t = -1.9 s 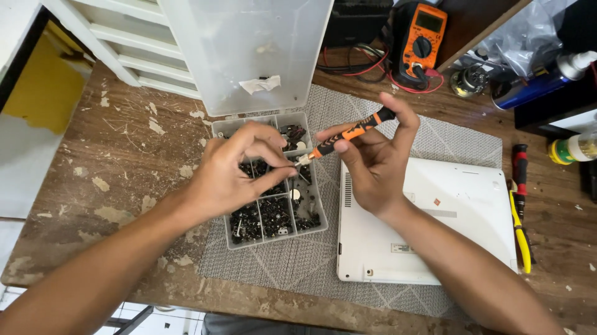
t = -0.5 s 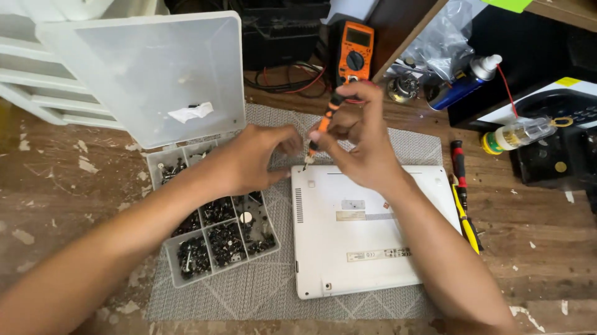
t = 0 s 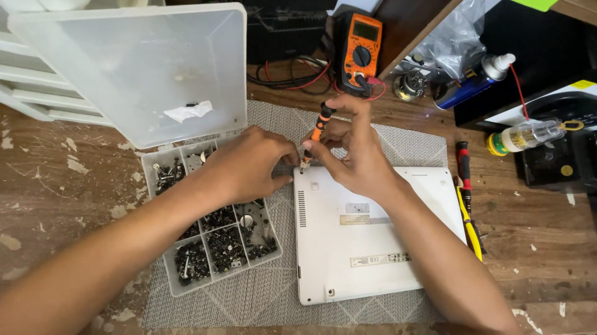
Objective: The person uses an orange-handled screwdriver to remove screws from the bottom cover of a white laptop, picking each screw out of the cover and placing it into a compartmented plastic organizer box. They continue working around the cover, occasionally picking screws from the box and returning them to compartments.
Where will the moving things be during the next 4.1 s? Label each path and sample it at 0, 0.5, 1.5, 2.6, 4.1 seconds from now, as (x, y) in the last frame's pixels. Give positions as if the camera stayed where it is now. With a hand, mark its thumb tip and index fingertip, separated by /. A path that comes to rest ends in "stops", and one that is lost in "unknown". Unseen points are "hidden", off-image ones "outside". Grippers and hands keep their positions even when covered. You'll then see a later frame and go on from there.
orange and black screwdriver: (317, 133) (316, 138) (318, 153) (302, 159) (280, 174)
clear plastic organizer box with lid: (205, 181) (205, 181) (205, 181) (205, 181) (221, 175)
small black screw: (301, 172) (301, 173) (258, 186) hidden hidden
left hand: (287, 180)/(292, 164) (283, 171)/(291, 162) (258, 196)/(262, 197) (205, 202)/(206, 201) (167, 144)/(164, 149)
right hand: (311, 144)/(329, 106) (309, 151)/(331, 108) (308, 155)/(356, 140) (299, 161)/(337, 146) (279, 188)/(296, 151)

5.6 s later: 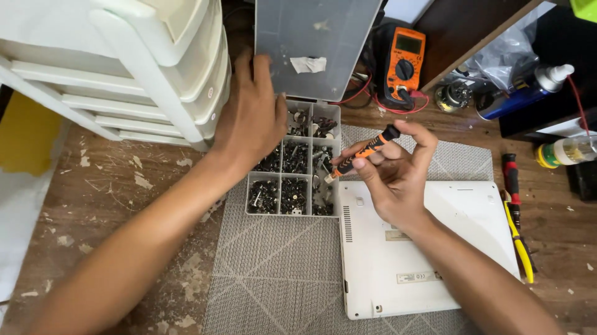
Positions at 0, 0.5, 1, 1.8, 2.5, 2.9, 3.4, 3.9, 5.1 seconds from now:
orange and black screwdriver: (362, 154) (363, 149) (329, 171) (344, 151) (347, 147) (350, 147) (350, 145) (352, 145) (367, 147)
left hand: (277, 95)/(267, 66) (275, 181)/(287, 179) (260, 168)/(287, 156) (276, 184)/(304, 159) (304, 192)/(316, 160) (304, 191)/(316, 166) (300, 186)/(301, 184) (301, 186)/(307, 186) (302, 182)/(305, 180)
right hand: (360, 163)/(391, 132) (360, 160)/(390, 129) (330, 183)/(359, 156) (345, 156)/(378, 119) (355, 144)/(381, 114) (357, 144)/(385, 112) (357, 144)/(386, 113) (351, 147)/(388, 114) (364, 152)/(411, 115)

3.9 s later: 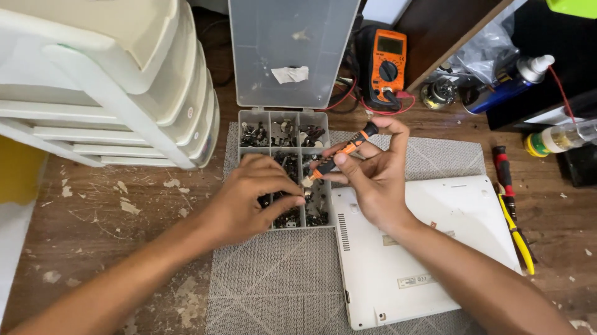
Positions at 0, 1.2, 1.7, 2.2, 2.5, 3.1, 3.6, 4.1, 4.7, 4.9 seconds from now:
orange and black screwdriver: (341, 154) (357, 156) (353, 153) (351, 154) (352, 152) (359, 146) (393, 131) (391, 139) (353, 154) (353, 161)
small black screw: hidden (302, 191) (305, 194) (304, 194) (304, 191) (303, 177) (336, 160) (339, 180) (341, 199) (343, 200)
left hand: (294, 201)/(299, 200) (294, 197)/(296, 194) (299, 204)/(306, 188) (298, 199)/(302, 197) (297, 197)/(303, 198) (299, 185)/(304, 185) (335, 165)/(338, 160) (356, 180)/(343, 170) (339, 162)/(326, 180) (338, 163)/(324, 181)
right hand: (341, 156)/(375, 120) (354, 161)/(398, 121) (358, 153)/(393, 116) (355, 153)/(389, 116) (355, 153)/(393, 114) (361, 143)/(409, 107) (390, 133)/(446, 100) (378, 148)/(427, 109) (348, 166)/(367, 122) (347, 173)/(364, 125)

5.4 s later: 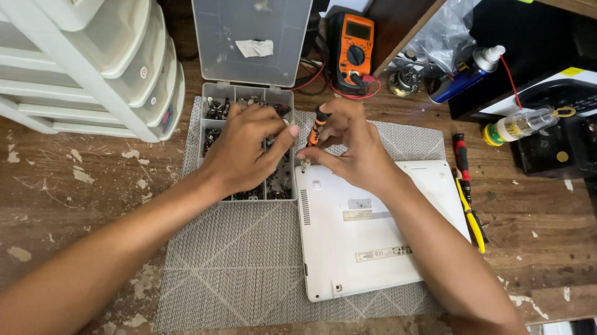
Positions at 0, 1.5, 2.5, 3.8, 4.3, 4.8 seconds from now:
left hand: (295, 129)/(285, 152) (285, 116)/(286, 143) (286, 118)/(286, 145) (287, 116)/(284, 145) (283, 118)/(285, 144) (273, 115)/(282, 117)
right hand: (309, 151)/(327, 106) (311, 158)/(334, 115) (306, 157)/(331, 117) (310, 158)/(335, 119) (304, 165)/(323, 114) (310, 158)/(330, 111)

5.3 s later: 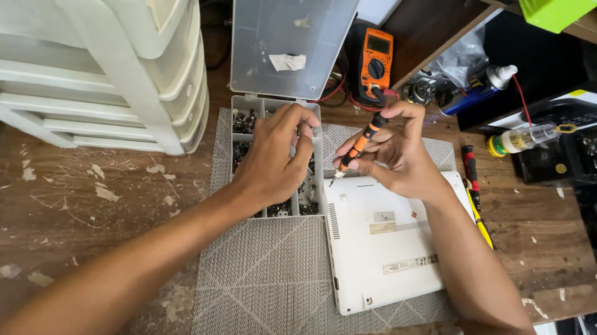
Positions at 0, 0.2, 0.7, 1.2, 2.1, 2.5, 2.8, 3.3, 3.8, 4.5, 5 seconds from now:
orange and black screwdriver: (358, 147) (358, 146) (381, 129) (378, 131) (326, 159) (326, 158) (355, 133) (370, 126) (346, 156) (332, 160) (329, 163)
small black screw: (330, 185) (332, 184) (332, 168) (324, 161) hidden hidden hidden hidden hidden hidden hidden
left hand: (306, 137)/(319, 128) (308, 139)/(319, 129) (319, 152)/(323, 151) (322, 164)/(324, 160) (311, 145)/(313, 143) (311, 145)/(313, 141) (309, 148)/(315, 146) (317, 168)/(325, 153) (315, 162)/(320, 152) (310, 158)/(316, 153) (308, 159)/(313, 154)
right hand: (352, 165)/(382, 114) (352, 167)/(380, 116) (366, 147)/(418, 109) (360, 150)/(417, 118) (319, 170)/(334, 144) (321, 168)/(338, 139) (346, 146)/(390, 101) (358, 139)/(410, 109) (334, 174)/(372, 139) (323, 172)/(352, 139) (320, 177)/(345, 147)

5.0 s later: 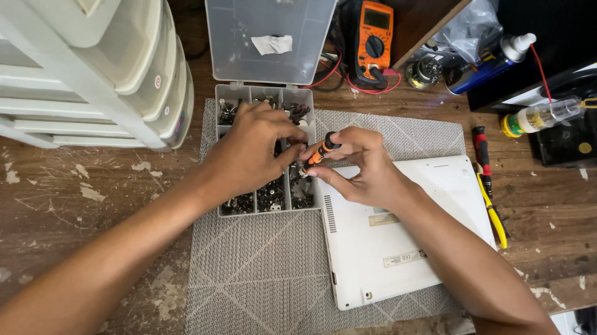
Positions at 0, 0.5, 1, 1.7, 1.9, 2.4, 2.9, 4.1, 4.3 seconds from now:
orange and black screwdriver: (319, 154) (339, 128) (356, 113) (357, 109) (357, 109) (354, 110) (359, 108) (349, 122) (350, 120)
small black screw: hidden hidden (313, 160) (319, 145) (318, 146) (316, 149) (317, 145) hidden hidden
left hand: (298, 150)/(304, 145) (295, 152)/(302, 148) (294, 151)/(304, 148) (296, 161)/(303, 157) (297, 161)/(303, 156) (317, 155)/(314, 151) (308, 159)/(312, 154) (302, 149)/(304, 138) (307, 144)/(304, 142)
right hand: (311, 169)/(335, 136) (330, 149)/(368, 93) (348, 126)/(393, 75) (363, 106)/(389, 79) (362, 107)/(386, 81) (359, 109)/(383, 81) (362, 108)/(391, 78) (343, 138)/(371, 95) (343, 136)/(374, 91)

